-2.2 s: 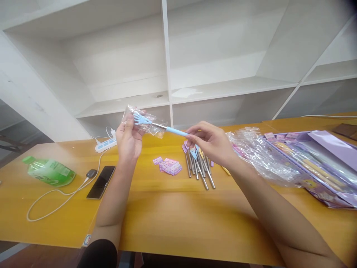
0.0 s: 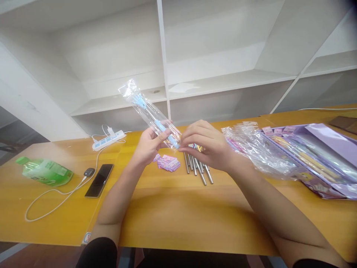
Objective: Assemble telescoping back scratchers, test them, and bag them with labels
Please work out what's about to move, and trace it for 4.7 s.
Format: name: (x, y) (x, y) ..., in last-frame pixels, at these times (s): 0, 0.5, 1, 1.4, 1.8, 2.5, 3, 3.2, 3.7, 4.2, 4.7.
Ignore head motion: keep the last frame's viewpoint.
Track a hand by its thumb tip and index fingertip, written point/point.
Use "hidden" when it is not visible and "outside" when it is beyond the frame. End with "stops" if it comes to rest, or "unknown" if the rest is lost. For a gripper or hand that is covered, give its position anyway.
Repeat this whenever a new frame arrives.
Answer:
light blue back scratcher: (156, 122) (155, 123) (157, 125) (156, 125) (156, 124) (156, 139) (161, 156) (163, 160) (164, 164) (162, 169) (162, 168)
clear plastic sleeve bag: (150, 115) (146, 113) (146, 114) (145, 114) (142, 110) (152, 130) (160, 150) (162, 154) (164, 158) (161, 162) (161, 161)
left hand: (171, 130)/(171, 124) (176, 138)/(180, 126) (184, 150)/(182, 137) (184, 151)/(181, 137) (183, 149)/(183, 137) (153, 123)/(153, 118) (157, 126)/(153, 119) (160, 131)/(156, 120) (160, 133)/(161, 136) (152, 130)/(157, 131) (151, 131)/(158, 139)
right hand: (179, 149)/(182, 150) (180, 140)/(183, 144) (177, 143)/(182, 140) (179, 139)/(184, 147) (181, 137)/(185, 146) (173, 158)/(174, 160) (174, 177)/(172, 180) (174, 184)/(173, 187) (174, 188)/(172, 190) (177, 191)/(174, 188) (168, 169)/(170, 162)

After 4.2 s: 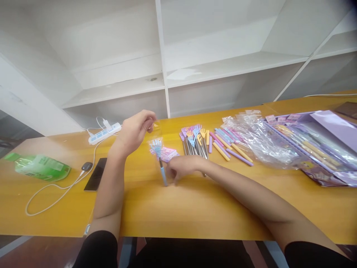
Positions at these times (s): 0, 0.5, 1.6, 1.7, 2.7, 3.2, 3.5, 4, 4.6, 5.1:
light blue back scratcher: (161, 162) (160, 162) (162, 163) (162, 162) (166, 159) (170, 162) (171, 163) (170, 165) (170, 161) (173, 157)
clear plastic sleeve bag: (160, 155) (159, 154) (161, 155) (161, 154) (165, 151) (168, 155) (170, 156) (169, 157) (168, 154) (173, 151)
small pink label card: hidden hidden hidden hidden (169, 122) (163, 132) (164, 138) (165, 146) (165, 143) (169, 136)
left hand: (148, 121)/(153, 122) (147, 122)/(156, 130) (157, 127)/(163, 129) (157, 126)/(163, 129) (160, 122)/(162, 121) (162, 125)/(168, 124) (163, 128)/(171, 124) (163, 127)/(169, 122) (164, 125)/(167, 118) (176, 143)/(171, 115)
right hand: (176, 183)/(174, 180) (167, 161)/(169, 154) (176, 160)/(173, 152) (176, 160)/(173, 153) (176, 128)/(181, 124) (179, 129)/(170, 130) (179, 133)/(166, 135) (177, 137)/(161, 140) (168, 141)/(162, 127) (172, 127)/(168, 119)

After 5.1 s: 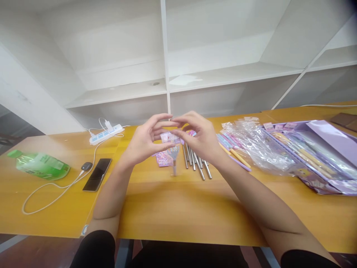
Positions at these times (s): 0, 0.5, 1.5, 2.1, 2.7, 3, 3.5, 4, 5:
small pink label card: (170, 138) (170, 139) (174, 140) (177, 140) (178, 139) (178, 140) (173, 136) (169, 136) hidden
left hand: (177, 145)/(173, 119) (173, 143)/(171, 128) (177, 149)/(177, 138) (180, 149)/(178, 142) (176, 148)/(179, 140) (177, 149)/(178, 142) (172, 139)/(173, 140) (168, 142)/(165, 147) (167, 136)/(169, 141)
right hand: (173, 130)/(170, 123) (171, 153)/(167, 132) (181, 149)/(180, 149) (176, 142)/(177, 130) (168, 143)/(175, 136) (169, 144)/(176, 137) (180, 144)/(179, 139) (173, 171)/(178, 169) (312, 148)/(320, 148)

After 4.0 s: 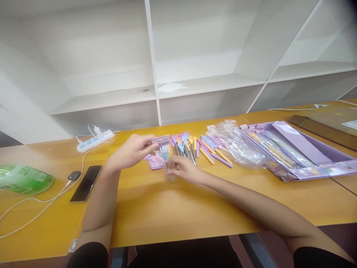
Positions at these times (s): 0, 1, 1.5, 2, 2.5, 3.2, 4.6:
metal rod with blue claw: hidden hidden hidden hidden hidden (172, 150) (168, 139)
left hand: (160, 146)/(157, 151) (159, 140)/(160, 145) (159, 142)/(159, 146) (161, 143)/(156, 146) (168, 146)/(163, 150) (176, 149)/(168, 153) (172, 138)/(169, 148)
right hand: (166, 174)/(170, 171) (278, 145)/(283, 145) (206, 134)/(210, 138) (191, 140)/(197, 141) (177, 152)/(179, 148) (171, 131)/(173, 139) (169, 135)/(168, 133)

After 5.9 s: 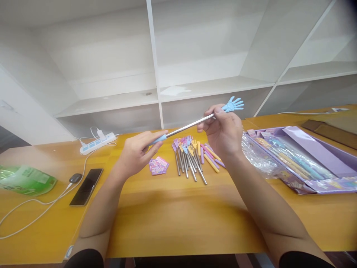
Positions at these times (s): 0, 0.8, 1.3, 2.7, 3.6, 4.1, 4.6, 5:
metal rod with blue claw: (198, 122) (185, 121) (174, 134) (174, 144) (171, 145) (168, 138) (165, 122) (167, 115)
light blue handle grip: (158, 140) (142, 138) (131, 144) (149, 148) (139, 142) (134, 139) hidden hidden
left hand: (161, 143)/(168, 133) (144, 139)/(151, 130) (140, 143)/(144, 140) (160, 148)/(161, 145) (163, 149)/(160, 145) (162, 139)/(158, 139) (128, 125)/(128, 123) (109, 121)/(108, 121)
right hand: (214, 106)/(208, 116) (209, 116)/(209, 95) (206, 129)/(194, 130) (197, 137)/(185, 140) (174, 145)/(175, 146) (176, 137)/(177, 139) (202, 119)/(198, 118) (223, 110)/(222, 108)

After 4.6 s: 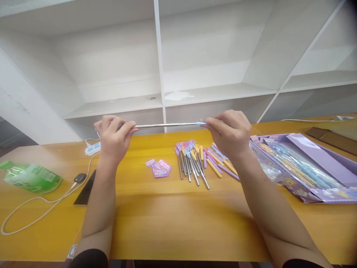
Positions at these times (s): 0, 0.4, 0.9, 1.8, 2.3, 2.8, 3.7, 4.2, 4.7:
metal rod with blue claw: (170, 125) (172, 119) (189, 113) (186, 110) (187, 115) (181, 127) (175, 144) stops
left hand: (136, 127)/(135, 126) (117, 124)/(116, 123) (101, 124)/(98, 124) (100, 126)/(95, 123) (128, 126)/(127, 126) (154, 135)/(152, 134) (171, 146)/(171, 145) (171, 146)/(170, 146) (170, 146)/(172, 143)
right hand: (206, 123)/(202, 123) (226, 115)/(225, 113) (264, 98)/(270, 103) (273, 99)/(264, 98) (246, 106)/(238, 105) (212, 123)/(204, 121) (190, 145)/(181, 146) (186, 145)/(180, 146) (189, 144)/(181, 147)

